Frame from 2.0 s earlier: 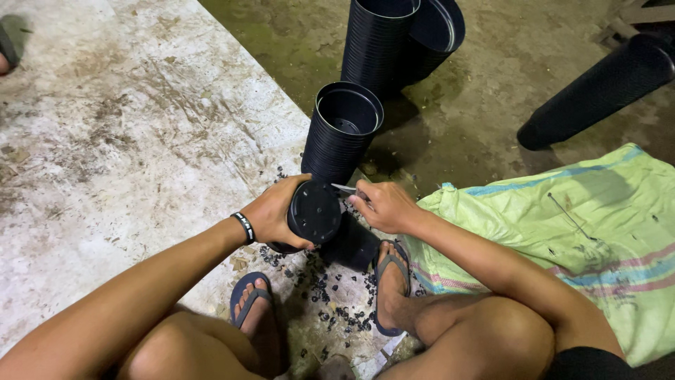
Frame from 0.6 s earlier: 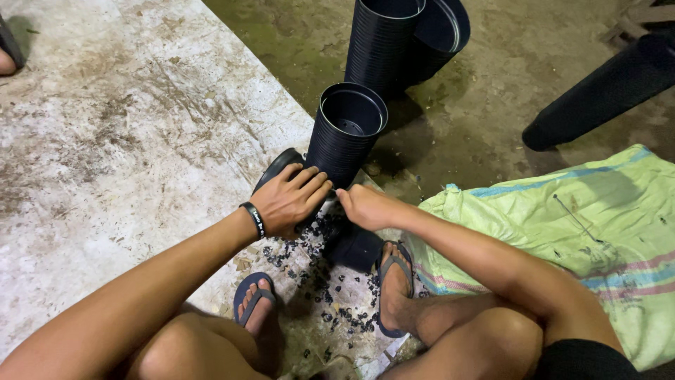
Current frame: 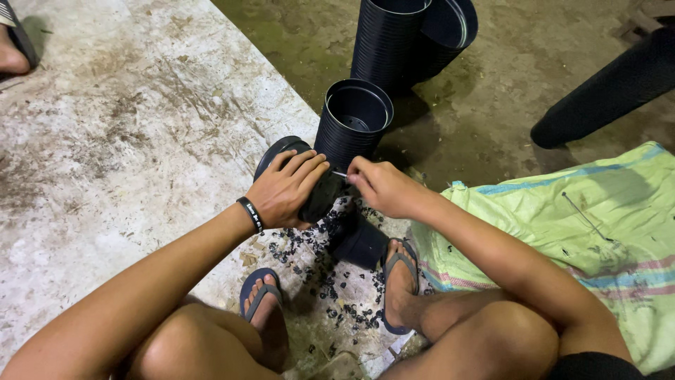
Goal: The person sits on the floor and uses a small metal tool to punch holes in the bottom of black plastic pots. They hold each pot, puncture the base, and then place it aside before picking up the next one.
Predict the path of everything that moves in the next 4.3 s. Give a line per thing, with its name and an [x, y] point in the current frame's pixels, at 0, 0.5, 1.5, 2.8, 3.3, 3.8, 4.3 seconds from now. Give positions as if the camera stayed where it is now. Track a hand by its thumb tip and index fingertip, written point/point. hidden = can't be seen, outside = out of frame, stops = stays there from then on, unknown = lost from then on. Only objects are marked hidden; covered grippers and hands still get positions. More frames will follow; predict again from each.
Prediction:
small metal knife: [347, 176] [341, 185] [348, 184] [342, 186] [340, 189] [342, 175] [344, 175]
black plastic pot: [299, 179] [295, 166] [295, 169] [302, 188] [292, 165] [283, 158] [289, 155]
left hand: [309, 226]/[326, 161] [305, 201]/[330, 161] [304, 218]/[317, 151] [312, 218]/[304, 147] [300, 217]/[324, 153] [299, 212]/[306, 139] [303, 206]/[315, 142]
right hand: [350, 180]/[353, 176] [345, 185]/[344, 192] [355, 175]/[352, 202] [348, 193]/[352, 174] [345, 182]/[355, 203] [351, 182]/[348, 179] [353, 175]/[350, 181]

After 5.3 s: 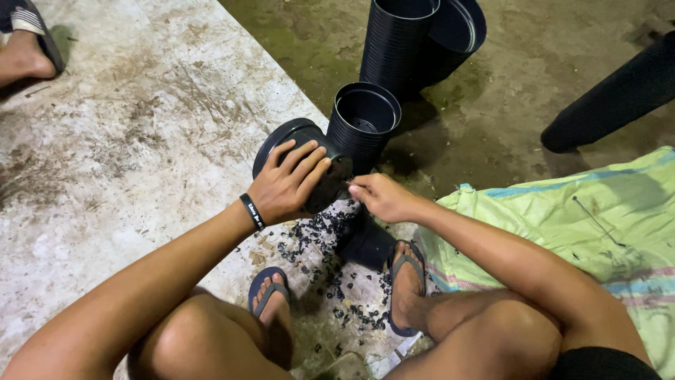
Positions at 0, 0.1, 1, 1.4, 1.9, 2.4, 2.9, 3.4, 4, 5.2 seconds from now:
small metal knife: [349, 186] [350, 186] [352, 185] [339, 193] [331, 193] [329, 193] [335, 184] [334, 190] [339, 194] [329, 191]
black plastic pot: [303, 166] [304, 166] [304, 172] [313, 188] [315, 198] [296, 160] [296, 158] [295, 147] [301, 143] [295, 187]
left hand: [312, 210]/[328, 160] [312, 211]/[327, 160] [316, 205]/[293, 132] [322, 218]/[310, 147] [329, 222]/[316, 154] [313, 208]/[329, 145] [319, 201]/[316, 130] [322, 195]/[320, 128] [318, 171]/[325, 137] [320, 217]/[307, 147]
right hand: [349, 189]/[355, 199] [353, 184]/[357, 201] [361, 196]/[360, 187] [347, 200]/[346, 186] [343, 201]/[338, 181] [332, 197]/[344, 208] [348, 192]/[347, 187] [336, 200]/[341, 198] [341, 188]/[345, 211] [353, 199]/[336, 174]

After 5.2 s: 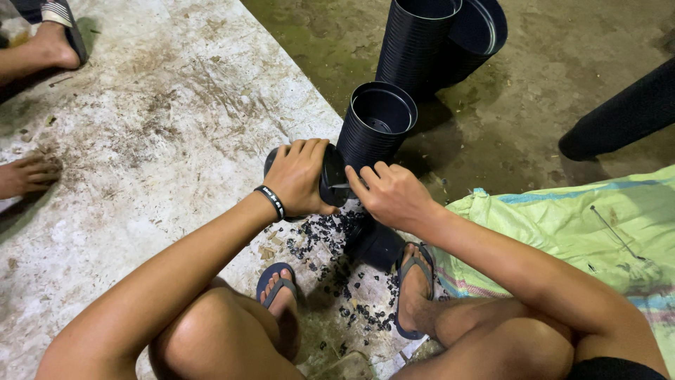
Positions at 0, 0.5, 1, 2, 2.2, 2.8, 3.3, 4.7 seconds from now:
small metal knife: [344, 186] [362, 176] [360, 167] [371, 178] [389, 160] [411, 75] [386, 128] [411, 233]
black plastic pot: [309, 179] [312, 168] [326, 172] [309, 154] [324, 142] [368, 60] [380, 107] [380, 107]
black plastic pot: [377, 246] [377, 246] [377, 246] [377, 246] [377, 246] [377, 246] [380, 243] [400, 243]
left hand: [333, 212]/[323, 140] [332, 203]/[317, 130] [350, 206]/[332, 134] [334, 183]/[293, 116] [337, 179]/[296, 103] [342, 179]/[318, 137] [369, 243]/[358, 234] [383, 224]/[394, 232]
right hand: [367, 194]/[351, 168] [362, 190]/[370, 188] [349, 188]/[355, 178] [365, 186]/[362, 184] [377, 165]/[371, 161] [400, 88]/[406, 86] [390, 139]/[392, 135] [409, 262]/[407, 224]

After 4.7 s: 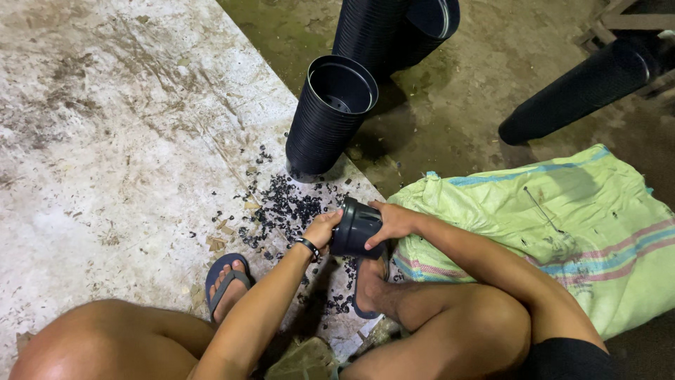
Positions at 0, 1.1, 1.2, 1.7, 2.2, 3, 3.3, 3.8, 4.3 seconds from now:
small metal knife: [371, 220] [373, 207] [373, 207] [373, 202] [367, 214] [359, 187] [359, 187] [383, 199] [383, 210]
black plastic pot: [360, 229] [361, 208] [361, 206] [358, 199] [352, 209] [351, 197] [352, 197] [365, 204] [369, 213]
left hand: [342, 210]/[353, 218] [342, 192]/[340, 205] [342, 191]/[338, 203] [340, 183]/[336, 195] [338, 187]/[344, 194] [330, 183]/[331, 188] [330, 182]/[330, 190] [347, 196]/[349, 207] [329, 184]/[328, 197]
right hand: [370, 248]/[367, 211] [362, 233]/[370, 193] [358, 232]/[370, 189] [356, 225]/[370, 177] [362, 239]/[365, 183] [360, 229]/[364, 173] [358, 228]/[363, 172] [370, 228]/[375, 188] [376, 234]/[376, 195]

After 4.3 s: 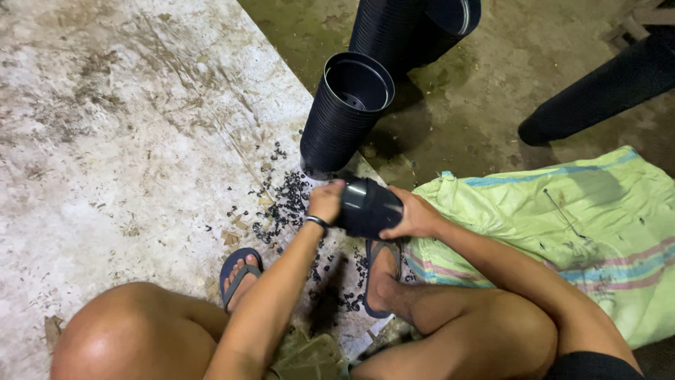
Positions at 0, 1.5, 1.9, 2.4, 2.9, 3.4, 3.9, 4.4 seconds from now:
small metal knife: [393, 208] hidden hidden [377, 153] [361, 159] [351, 157] [344, 158] [344, 161]
black plastic pot: [379, 211] [364, 163] [358, 147] [303, 156] [310, 171] [317, 182] [318, 190] [304, 174]
black plastic pot: [349, 204] [360, 242] stops
left hand: [339, 180]/[338, 193] [318, 141]/[309, 140] [365, 185]/[343, 87] [313, 183]/[287, 105] [314, 205]/[312, 119] [315, 221]/[327, 135] [316, 224]/[330, 144] [312, 210]/[330, 141]
right hand: [385, 233]/[386, 193] [372, 188]/[403, 125] [369, 171]/[394, 109] [376, 167]/[372, 165] [365, 164]/[378, 169] [357, 163]/[371, 162] [350, 165]/[367, 159] [345, 166]/[369, 170]

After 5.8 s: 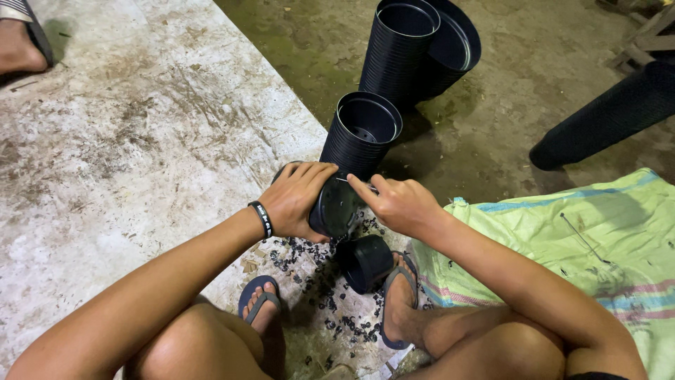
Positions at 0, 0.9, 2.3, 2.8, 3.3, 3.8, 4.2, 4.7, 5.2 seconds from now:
small metal knife: [352, 183] [352, 196] [349, 194] [356, 188] [357, 197] [362, 190] [359, 194] [347, 203] [370, 195]
black plastic pot: [320, 203] [311, 160] [308, 195] [312, 183] [310, 187] [316, 189] [313, 182] [310, 197] [313, 202]
left hand: [324, 239]/[332, 165] [320, 193]/[334, 157] [307, 238]/[336, 170] [316, 227]/[342, 163] [312, 227]/[344, 171] [317, 231]/[337, 164] [307, 231]/[337, 169] [312, 233]/[343, 180] [311, 240]/[324, 166]
right hand: [377, 199]/[352, 177] [357, 191]/[338, 193] [353, 201]/[344, 193] [359, 193]/[352, 197] [353, 203]/[353, 200] [368, 200]/[369, 192] [367, 202]/[365, 211] [352, 213]/[360, 209] [378, 202]/[388, 203]

